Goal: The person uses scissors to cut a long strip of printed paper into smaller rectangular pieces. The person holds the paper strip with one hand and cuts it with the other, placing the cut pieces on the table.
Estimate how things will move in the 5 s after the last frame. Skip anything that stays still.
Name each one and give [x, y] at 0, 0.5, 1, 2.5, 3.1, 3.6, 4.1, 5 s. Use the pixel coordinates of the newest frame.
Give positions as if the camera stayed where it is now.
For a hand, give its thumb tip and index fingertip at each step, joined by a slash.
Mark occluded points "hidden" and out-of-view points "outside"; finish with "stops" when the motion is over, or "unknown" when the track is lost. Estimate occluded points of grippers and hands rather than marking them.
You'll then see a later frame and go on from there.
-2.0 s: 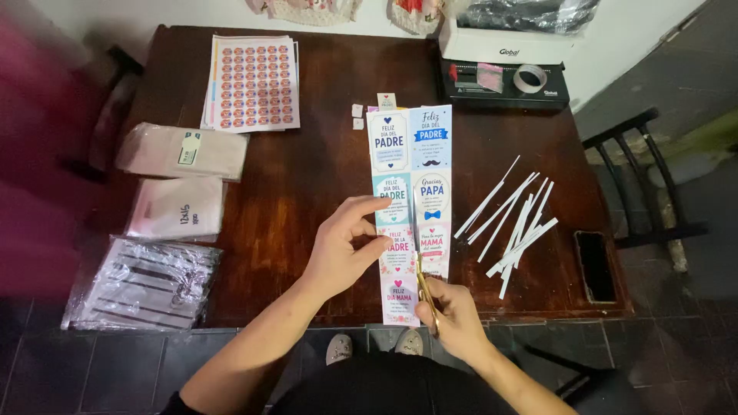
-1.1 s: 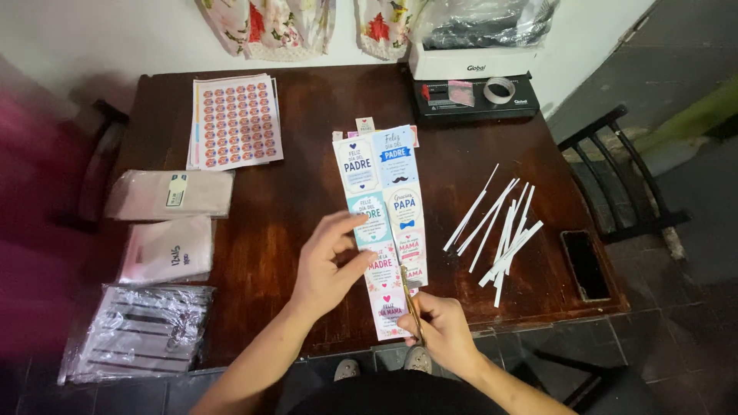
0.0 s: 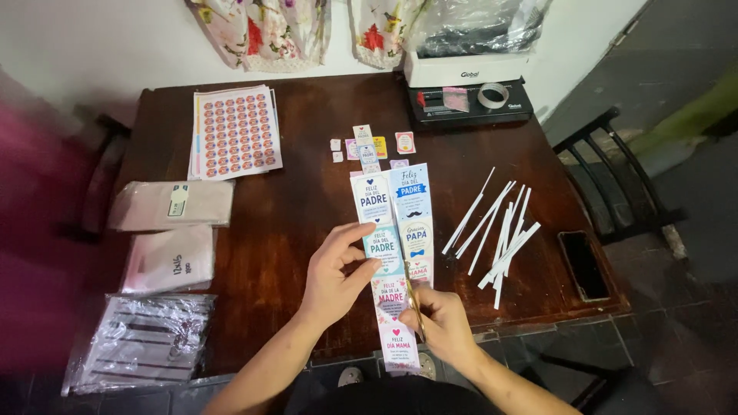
gold-handled scissors: [408, 280] [408, 286] [408, 274] [427, 197] [530, 211] [543, 282] stops
printed paper strip with pink Feliz Día Mamá end: [385, 269] [387, 270] [390, 272] [359, 279] [415, 249] [445, 237] [444, 236] [449, 234]
printed paper strip with blue moustache label: [415, 228] [412, 225] [420, 224] [409, 260] stops
left hand: [377, 264]/[374, 230] [378, 264]/[374, 229] [382, 271]/[381, 235] [362, 268]/[383, 252] [482, 250]/[491, 244] [520, 237]/[522, 226] stops
right hand: [399, 315]/[405, 315] [394, 314]/[403, 317] [395, 295]/[403, 300] [418, 230]/[423, 239] [502, 245]/[502, 250] [546, 318]/[537, 323] [540, 317]/[540, 323] [536, 317]/[539, 325]

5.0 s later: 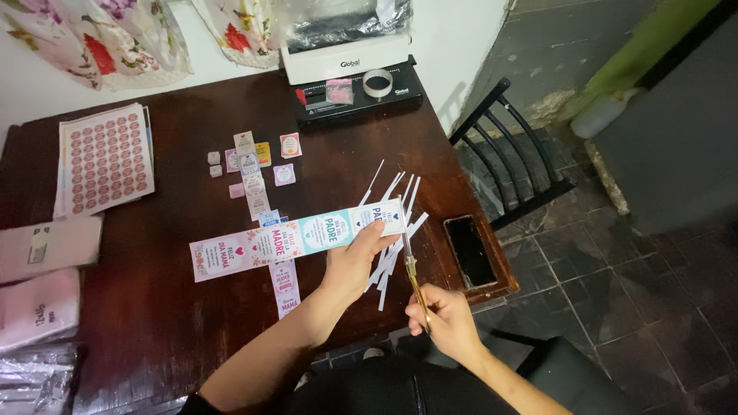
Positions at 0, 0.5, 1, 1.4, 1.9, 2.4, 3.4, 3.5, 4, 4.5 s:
gold-handled scissors: [411, 267] [425, 207] [326, 245] [269, 299] [264, 301] stops
printed paper strip with pink Feliz Día Mamá end: [299, 237] [298, 247] [206, 277] [176, 285] [185, 284] [185, 288] [188, 290] [190, 291] [199, 292] [192, 303]
left hand: [377, 225]/[384, 214] [375, 239]/[382, 229] [241, 262]/[247, 251] [206, 268]/[214, 259] [213, 269]/[222, 263] [213, 270]/[224, 267] [214, 277]/[225, 273] [214, 279]/[223, 274] [217, 283]/[224, 279] [227, 283]/[234, 279]
right hand: [407, 306]/[412, 314] [400, 248]/[401, 247] [325, 290]/[332, 293] [274, 338]/[282, 338] [270, 334]/[277, 340] stops

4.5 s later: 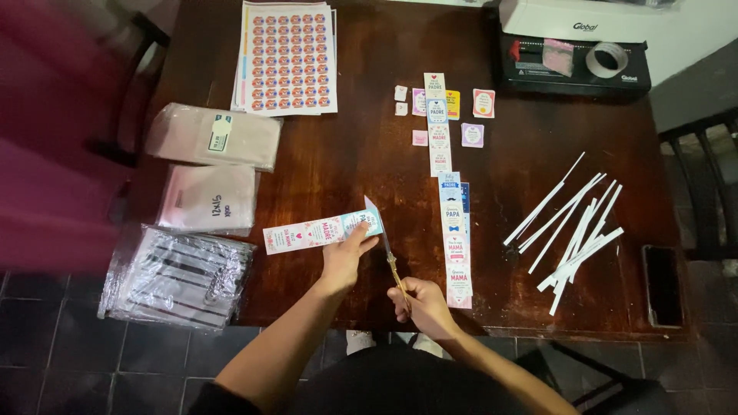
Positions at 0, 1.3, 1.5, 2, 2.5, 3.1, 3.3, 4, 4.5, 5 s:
gold-handled scissors: [391, 261] [409, 262] [425, 267] [489, 286] [541, 301] [597, 285] [602, 247] [417, 264] [409, 243] [411, 244]
printed paper strip with pink Feliz Día Mamá end: [323, 232] [330, 232] [346, 228] [419, 233] [485, 242] [507, 249] [492, 252] [372, 213] [377, 209] [381, 212]
left hand: [363, 224]/[366, 222] [378, 223]/[386, 216] [397, 222]/[404, 215] [477, 238]/[482, 232] [541, 255]/[547, 251] [563, 263]/[562, 256] [544, 268]/[543, 261] [379, 216]/[383, 206] [382, 214]/[390, 205] [385, 216]/[391, 206]
right hand: [391, 289]/[398, 303] [407, 302]/[411, 307] [424, 307]/[423, 312] [484, 328]/[478, 336] [530, 343]/[526, 352] [568, 319]/[563, 328] [567, 279]/[563, 284] [419, 309]/[418, 301] [413, 284]/[408, 283] [415, 283]/[410, 285]

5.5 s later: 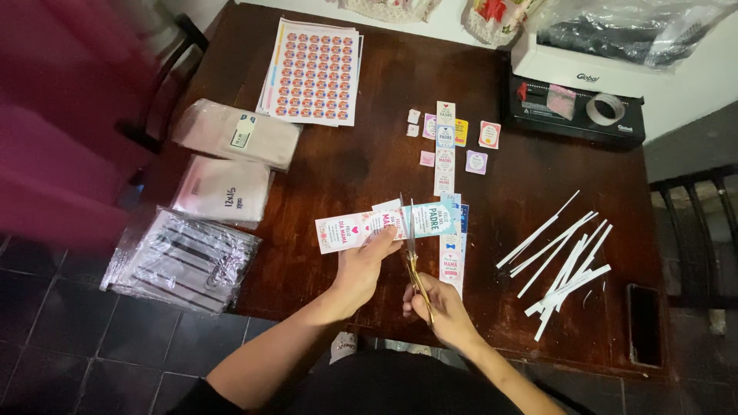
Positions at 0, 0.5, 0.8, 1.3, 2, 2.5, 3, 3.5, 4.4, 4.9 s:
gold-handled scissors: [412, 259] [411, 261] [410, 261] [408, 263] [415, 269] [433, 273] [516, 316] [604, 295] [420, 271] [417, 277]
printed paper strip with pink Feliz Día Mamá end: [386, 226] [384, 228] [360, 231] [358, 231] [366, 232] [389, 234] [489, 262] [533, 286] [409, 228] [411, 235]
teal Padre card: hidden hidden [427, 221] [418, 254] stops
left hand: [390, 229]/[395, 221] [388, 231]/[395, 221] [387, 232]/[395, 224] [385, 231]/[393, 226] [395, 232]/[400, 224] [419, 237]/[423, 229] [518, 274]/[521, 268] [562, 304]/[562, 295] [397, 232]/[403, 225] [400, 237]/[405, 233]
right hand: [411, 298]/[407, 301] [409, 299]/[409, 309] [407, 300]/[409, 309] [406, 301]/[408, 309] [412, 308]/[415, 314] [429, 314]/[429, 322] [501, 349]/[502, 361] [571, 318]/[567, 324] [419, 308]/[414, 313] [415, 312]/[413, 318]

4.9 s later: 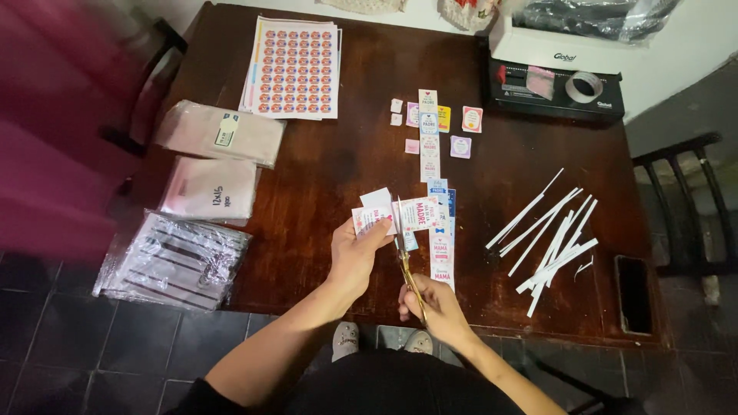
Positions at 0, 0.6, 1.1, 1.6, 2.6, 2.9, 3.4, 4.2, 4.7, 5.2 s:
gold-handled scissors: [405, 261] [409, 261] [409, 261] [402, 262] [408, 261] [453, 273] [547, 299] [508, 284] [489, 294] [470, 287]
printed paper strip with pink Feliz Día Mamá end: [395, 218] [404, 221] [403, 220] [373, 218] [385, 214] [452, 220] [567, 248] [389, 222] stops
left hand: [384, 221]/[390, 217] [391, 224]/[396, 218] [390, 223]/[394, 218] [381, 219]/[385, 216] [390, 215]/[395, 212] [442, 225]/[445, 222] [536, 254]/[537, 252] [348, 231]/[325, 224] [355, 220]/[344, 201] [358, 219]/[351, 204]
right hand: [404, 295]/[403, 301] [410, 297]/[409, 305] [407, 298]/[408, 306] [401, 299]/[402, 303] [406, 296]/[410, 307] [440, 309]/[441, 317] [520, 324]/[518, 339] [500, 312]/[501, 325] [482, 324]/[484, 337] [463, 317]/[466, 332]

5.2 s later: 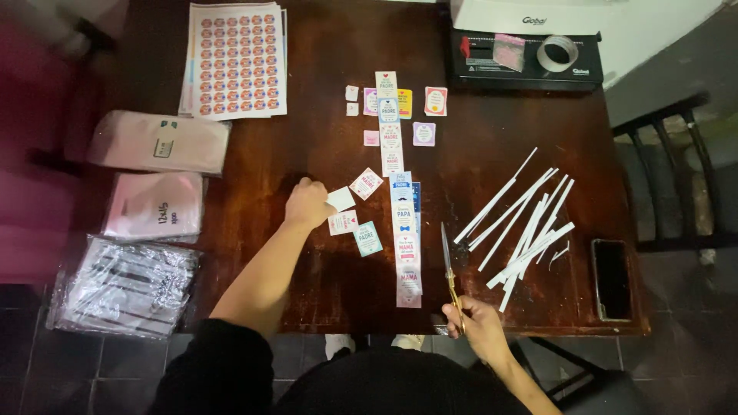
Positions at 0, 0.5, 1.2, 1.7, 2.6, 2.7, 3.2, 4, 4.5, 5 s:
gold-handled scissors: [450, 278] [429, 274] [437, 287] [445, 292] [477, 269] [475, 266] [463, 259] stops
printed paper strip with pink Feliz Día Mamá end: [343, 222] [343, 222] [343, 222] [343, 222] [343, 222] [343, 222] [340, 215] [338, 185] [317, 200] [311, 193]
white and navy Padre card: [338, 199] [339, 199] [339, 223] [341, 224] [341, 224] [341, 224] [340, 220] [354, 191] [347, 195] [355, 193]
pink floral Madre card: [366, 183] [366, 183] [366, 183] [367, 185] [371, 183] [367, 183] [303, 187] [317, 196] [316, 200] [303, 199]
left hand: [332, 212]/[324, 197] [334, 212]/[326, 189] [337, 240]/[339, 223] [348, 186]/[361, 168] [359, 189]/[368, 167] [359, 191]/[367, 170] [310, 193]/[303, 182] [326, 209]/[323, 205] [329, 213]/[325, 212] [316, 209]/[310, 203]
right hand: [446, 307]/[451, 322] [427, 307]/[434, 316] [434, 318]/[440, 329] [442, 326]/[447, 335] [479, 298]/[488, 293] [476, 296]/[486, 293] [357, 239]/[350, 204] [355, 182]/[348, 183] [346, 188]/[353, 187] [357, 186]/[357, 185]

